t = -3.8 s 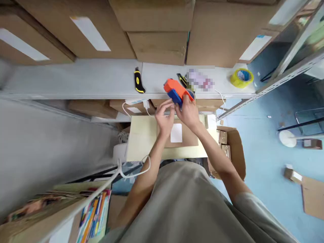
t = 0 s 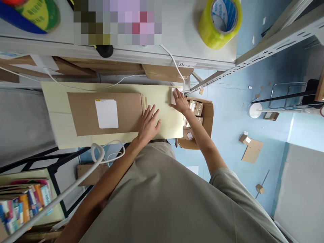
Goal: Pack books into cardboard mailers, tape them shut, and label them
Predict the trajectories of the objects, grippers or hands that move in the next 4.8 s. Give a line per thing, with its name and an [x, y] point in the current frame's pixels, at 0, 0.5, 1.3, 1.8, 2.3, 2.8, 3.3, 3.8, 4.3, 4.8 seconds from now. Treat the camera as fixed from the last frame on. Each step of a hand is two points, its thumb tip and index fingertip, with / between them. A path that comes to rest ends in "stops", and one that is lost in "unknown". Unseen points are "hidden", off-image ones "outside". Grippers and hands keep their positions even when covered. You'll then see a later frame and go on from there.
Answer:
white shipping label: [177, 96] [177, 96] [181, 87] [178, 91] [177, 90] [184, 93] [155, 119] [107, 135] [29, 159] [39, 155]
left hand: [159, 120]/[161, 109] [161, 120]/[163, 110] [169, 114]/[171, 104] [176, 102]/[173, 90] [178, 104]/[174, 91] [180, 102]/[176, 91] [139, 134]/[141, 134] [83, 157]/[91, 154] [27, 172]/[48, 164] [39, 153]/[43, 152]
right hand: [167, 104]/[172, 91] [173, 106]/[173, 94] [188, 88]/[185, 87] [183, 84]/[183, 82] [183, 82]/[181, 81] [194, 97]/[192, 93] [171, 115]/[172, 119] [118, 129]/[129, 130] [8, 180]/[29, 171] [7, 169]/[19, 170]

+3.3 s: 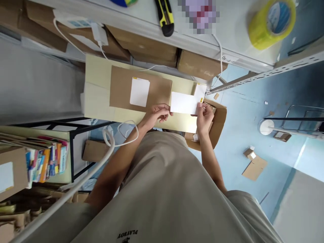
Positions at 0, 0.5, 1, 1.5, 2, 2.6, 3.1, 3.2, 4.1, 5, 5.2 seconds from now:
white shipping label: [184, 103] [139, 107] [72, 110] [77, 111] [63, 104] [101, 97] [130, 102] [133, 102] [138, 97] [142, 94] [143, 94]
left hand: [169, 112]/[169, 114] [120, 120]/[124, 121] [76, 119]/[89, 119] [79, 111]/[82, 111] [37, 75]/[22, 62] [81, 104]/[95, 105] [115, 109]/[119, 108] [120, 110]/[124, 109] [129, 97]/[129, 98] [134, 92]/[134, 93] [133, 92]/[135, 93]
right hand: [200, 102]/[197, 108] [154, 102]/[159, 108] [65, 120]/[78, 119] [64, 112]/[70, 116] [57, 108]/[80, 116] [100, 120]/[100, 120] [135, 106]/[140, 112] [136, 106]/[141, 112] [142, 95]/[147, 101] [147, 92]/[151, 97] [147, 92]/[150, 97]

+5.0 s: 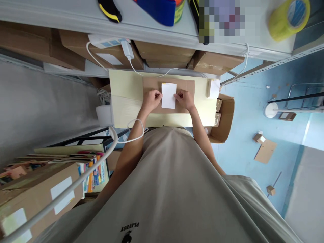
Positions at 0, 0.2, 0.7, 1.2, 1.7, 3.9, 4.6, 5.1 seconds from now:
right hand: [173, 94]/[176, 97] [173, 94]/[175, 97] [174, 95]/[175, 97] [176, 95]/[177, 96] [163, 94]/[165, 82] [165, 102]/[169, 92] [174, 108]/[177, 98] [201, 115]/[197, 110]

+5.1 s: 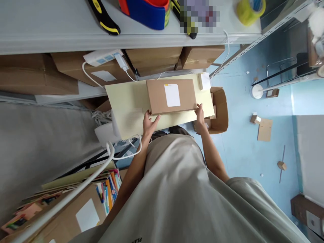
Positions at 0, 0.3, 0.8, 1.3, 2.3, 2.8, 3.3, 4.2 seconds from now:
taped cardboard mailer: [172, 96] [186, 106] [179, 111] [220, 107] [237, 146] [228, 151] [221, 141] hidden
white shipping label: [172, 95] hidden hidden hidden [234, 136] [226, 143] hidden hidden
left hand: [161, 113]/[152, 109] [165, 105]/[161, 102] [166, 106]/[160, 105] [217, 102]/[211, 97] [233, 149]/[231, 147] [231, 157]/[227, 154] unknown
right hand: [202, 103]/[196, 101] [210, 108]/[212, 101] [207, 108]/[202, 108] [243, 108]/[236, 106] [248, 144]/[248, 146] [236, 148]/[238, 147] [234, 142]/[236, 140] [164, 137]/[163, 133]

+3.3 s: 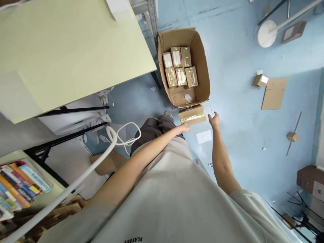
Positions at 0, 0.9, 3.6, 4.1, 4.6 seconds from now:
right hand: [208, 114]/[212, 111] outside/[21, 110] outside unknown

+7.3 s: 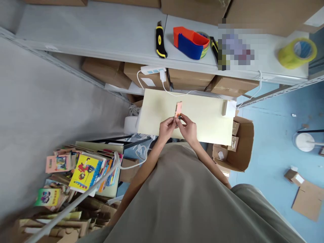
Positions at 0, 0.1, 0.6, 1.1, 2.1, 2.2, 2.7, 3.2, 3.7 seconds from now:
small pink book: [178, 111] [183, 107] [190, 109] [188, 110] [184, 119] [186, 119] [185, 120] [183, 117] [186, 118]
left hand: [179, 119]/[180, 119] [183, 120]/[183, 117] [181, 115]/[181, 114] [188, 121]/[188, 118] [180, 122]/[179, 121] [184, 125]/[183, 123] [177, 121]/[178, 121] [187, 126]/[185, 122] [178, 119]/[177, 118]
right hand: [176, 119]/[177, 115] [178, 115]/[180, 113] [193, 110]/[191, 113] [186, 113]/[186, 118] [187, 119]/[187, 113] [183, 122]/[183, 116] [190, 118]/[187, 117] [183, 120]/[182, 120] [188, 116]/[187, 117]

